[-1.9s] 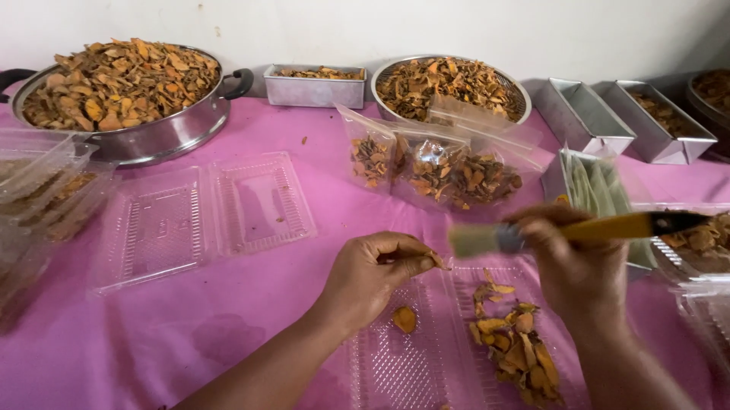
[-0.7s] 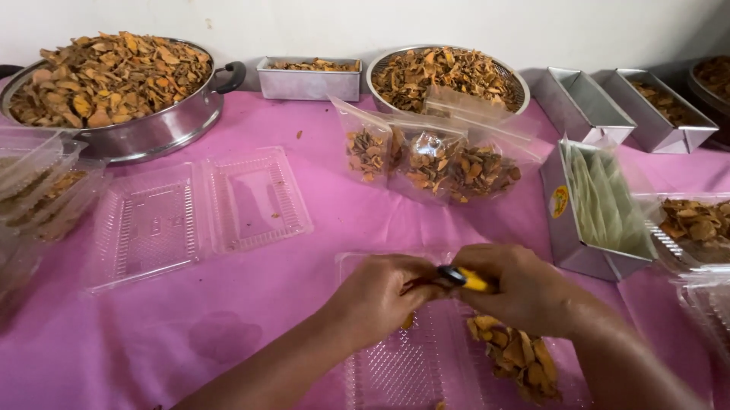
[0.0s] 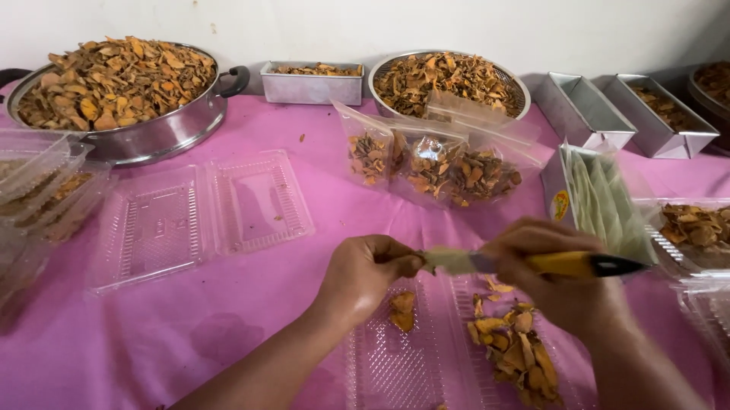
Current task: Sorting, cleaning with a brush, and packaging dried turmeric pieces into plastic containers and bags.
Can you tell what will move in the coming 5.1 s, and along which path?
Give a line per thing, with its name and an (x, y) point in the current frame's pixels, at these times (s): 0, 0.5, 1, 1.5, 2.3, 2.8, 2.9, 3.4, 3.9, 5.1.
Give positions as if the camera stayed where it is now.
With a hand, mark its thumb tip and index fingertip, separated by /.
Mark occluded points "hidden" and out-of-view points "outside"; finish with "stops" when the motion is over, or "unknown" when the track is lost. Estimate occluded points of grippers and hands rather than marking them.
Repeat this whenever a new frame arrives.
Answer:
yellow-handled brush: (536, 263) (541, 226) (572, 233) (494, 272) (495, 284) (548, 242) (535, 248) (575, 233) (508, 274) (537, 229)
gray-brown turmeric slice: (427, 264) (435, 257) (431, 281) (409, 328) (421, 325) stops
thin turmeric slice: hidden hidden hidden hidden (457, 283) (438, 269) (436, 266) (424, 255) (397, 302) hidden
left hand: (421, 261)/(422, 262) (420, 261)/(426, 251) (429, 291)/(428, 277) (420, 342)/(395, 328) (446, 291)/(453, 287) (429, 273)/(435, 264) (428, 274)/(433, 266) (417, 265)/(420, 260) (377, 297)/(376, 305) (443, 244)/(449, 232)
right hand: (492, 258)/(492, 261) (518, 219)/(505, 232) (533, 218)/(533, 243) (481, 285)/(489, 284) (468, 294)/(474, 292) (547, 249)/(507, 234) (516, 262)/(483, 252) (531, 224)/(526, 241) (504, 288)/(500, 281) (534, 209)/(504, 219)

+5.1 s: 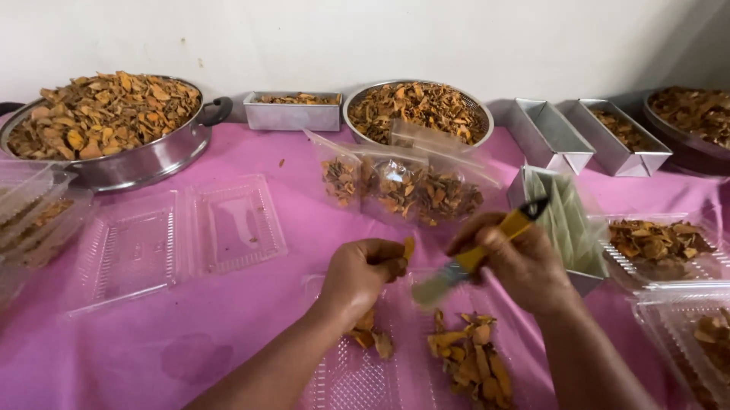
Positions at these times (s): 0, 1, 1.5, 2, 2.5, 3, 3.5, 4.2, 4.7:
yellow-handled brush: (484, 251) (529, 247) (468, 334) (474, 291) (476, 287) (531, 258) (502, 267) (514, 265) (461, 316)
yellow-orange turmeric slice: (408, 248) (397, 266) (358, 319) hidden hidden hidden hidden hidden hidden
curved turmeric slice: hidden hidden hidden hidden (430, 303) (414, 281) (403, 260) (401, 282) (353, 324)
left hand: (405, 267)/(411, 254) (386, 274)/(391, 275) (346, 314)/(345, 320) (385, 291)/(397, 286) (416, 301)/(424, 299) (410, 279)/(406, 283) (389, 262)/(397, 266) (389, 277)/(388, 285) (342, 322)/(337, 317)
right hand: (478, 233)/(456, 242) (525, 203)/(522, 230) (458, 364)/(449, 339) (458, 305)/(446, 288) (456, 301)/(467, 310) (554, 248)/(492, 248) (471, 260)/(470, 265) (480, 245)/(483, 256) (457, 325)/(446, 320)

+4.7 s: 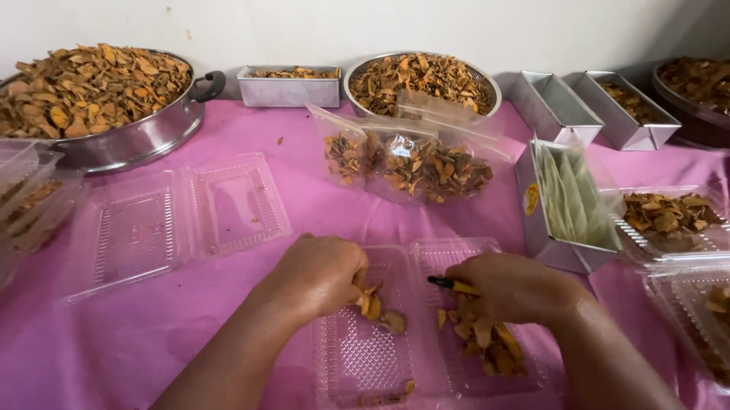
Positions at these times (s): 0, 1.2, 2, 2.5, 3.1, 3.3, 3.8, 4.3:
yellow-handled brush: (473, 289) (493, 252) (506, 233) (541, 235) (508, 265) (501, 268) (494, 238) (568, 205)
small dark turmeric piece: hidden (441, 253) (411, 234) hidden hidden hidden hidden hidden
oval orange turmeric slice: hidden hidden hidden hidden (455, 269) (440, 260) (419, 237) (428, 239)
left hand: (353, 298)/(349, 294) (435, 262)/(436, 250) (408, 236)/(414, 229) (388, 266)/(380, 273) (410, 267)/(409, 269) (438, 280)/(439, 271) (417, 250)/(418, 249) (407, 247)/(417, 235)
right hand: (470, 298)/(458, 294) (456, 244)/(445, 239) (503, 215)/(495, 228) (520, 225)/(512, 237) (462, 268)/(464, 258) (447, 255)/(455, 250) (521, 232)/(494, 231) (590, 178)/(570, 198)

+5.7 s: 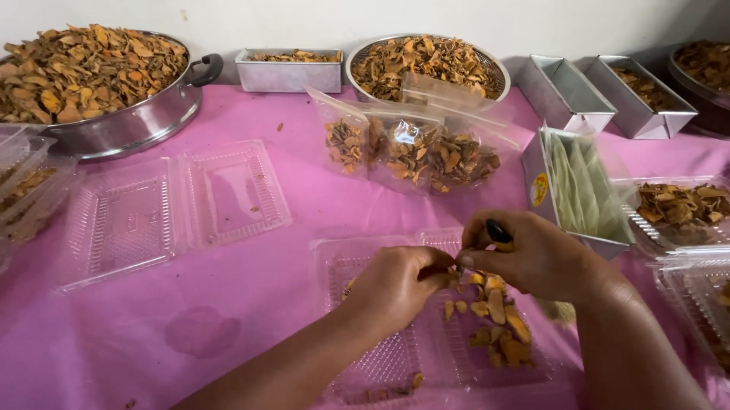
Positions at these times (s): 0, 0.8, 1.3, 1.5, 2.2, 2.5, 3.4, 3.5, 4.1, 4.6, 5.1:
yellow-handled brush: (520, 260) (561, 213) (524, 194) (545, 171) (546, 277) (539, 270) (506, 249) (506, 248) (522, 241) (534, 250) (540, 216)
small brown turmeric piece: (455, 270) (423, 223) (417, 223) (431, 223) hidden hidden hidden hidden hidden hidden hidden
brown turmeric slice: hidden hidden hidden hidden hidden hidden (446, 271) (445, 271) (447, 250) (423, 228) (426, 231)
left hand: (452, 282)/(455, 269) (415, 234)/(419, 235) (413, 235)/(415, 229) (414, 243)/(422, 231) (340, 283)/(344, 282) (379, 251)/(382, 253) (442, 276)/(450, 258) (441, 276)/(450, 257) (445, 263)/(450, 257) (415, 233)/(425, 229) (415, 236)/(430, 230)
right hand: (462, 260)/(465, 258) (579, 211)/(559, 216) (532, 186)/(535, 186) (557, 170)/(551, 172) (500, 277)/(487, 270) (486, 271)/(486, 276) (492, 257)/(490, 263) (493, 257)/(491, 262) (494, 232)/(476, 225) (561, 244)/(517, 243) (605, 156)/(557, 193)

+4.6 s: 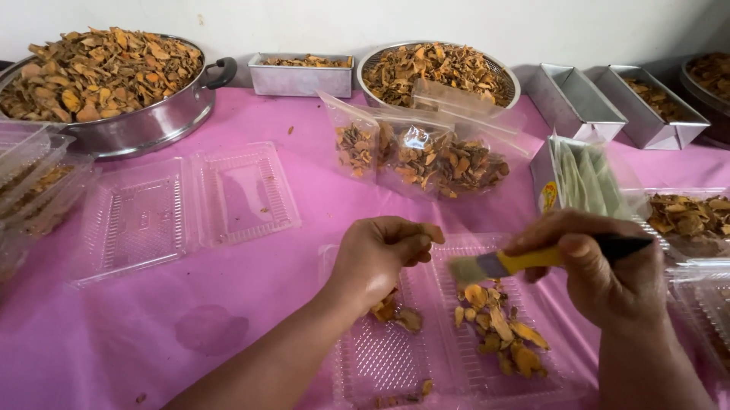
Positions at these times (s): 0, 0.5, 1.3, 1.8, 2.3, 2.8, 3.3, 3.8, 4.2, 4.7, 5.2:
yellow-handled brush: (547, 257) (553, 224) (510, 262) (575, 237) (545, 247) (541, 212) (572, 236) (529, 285) (500, 263) (490, 271) (509, 230)
round orange turmeric slice: hidden hidden hidden (448, 246) (425, 219) (425, 223) (406, 252) hidden hidden hidden hidden
small orange turmeric piece: hidden hidden hidden hidden hidden hidden hidden hidden hidden (457, 264) (429, 232)
left hand: (426, 238)/(436, 234) (426, 241)/(441, 235) (416, 273)/(417, 275) (435, 255)/(443, 247) (418, 228)/(423, 236) (419, 240)/(423, 232) (390, 252)/(404, 250) (384, 271)/(388, 274) (442, 281)/(443, 276) (452, 277)/(455, 270) (424, 240)/(426, 240)
right hand: (575, 252)/(529, 250) (620, 166)/(570, 201) (483, 276)/(482, 280) (613, 205)/(551, 191) (608, 245)/(543, 241) (572, 186)/(558, 203) (535, 219)/(530, 231) (476, 288)/(462, 272) (475, 273)/(463, 264) (460, 272)/(450, 261) (472, 240)/(477, 236)

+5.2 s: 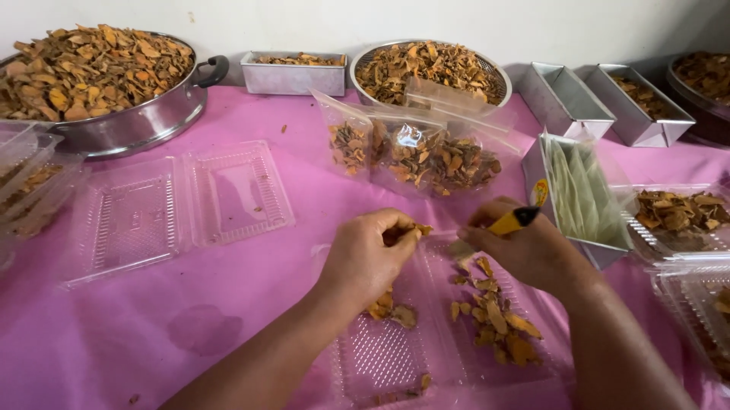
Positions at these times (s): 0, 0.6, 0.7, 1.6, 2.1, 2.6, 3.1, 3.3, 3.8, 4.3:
yellow-handled brush: (502, 227) (535, 239) (535, 242) (499, 232) (479, 250) (486, 241) (485, 251) (489, 247) (485, 238) (514, 242)
small orange turmeric piece: (423, 229) (421, 231) (423, 232) (394, 268) hidden hidden hidden hidden hidden hidden
small turmeric piece: hidden hidden hidden hidden hidden hidden (451, 268) (449, 267) (444, 260) (409, 249)
left hand: (419, 237)/(420, 237) (415, 237)/(420, 233) (417, 236)/(423, 231) (386, 269)/(387, 273) (370, 261)/(384, 264) (403, 254)/(423, 241) (455, 278)/(457, 261) (448, 267)/(453, 264) (450, 260)/(447, 250) (413, 240)/(421, 229)
right hand: (466, 237)/(470, 232) (477, 236)/(481, 241) (478, 236)/(480, 235) (496, 240)/(497, 247) (476, 267)/(470, 255) (477, 277)/(471, 265) (453, 271)/(452, 268) (453, 267)/(448, 266) (449, 254)/(454, 246) (480, 230)/(472, 237)

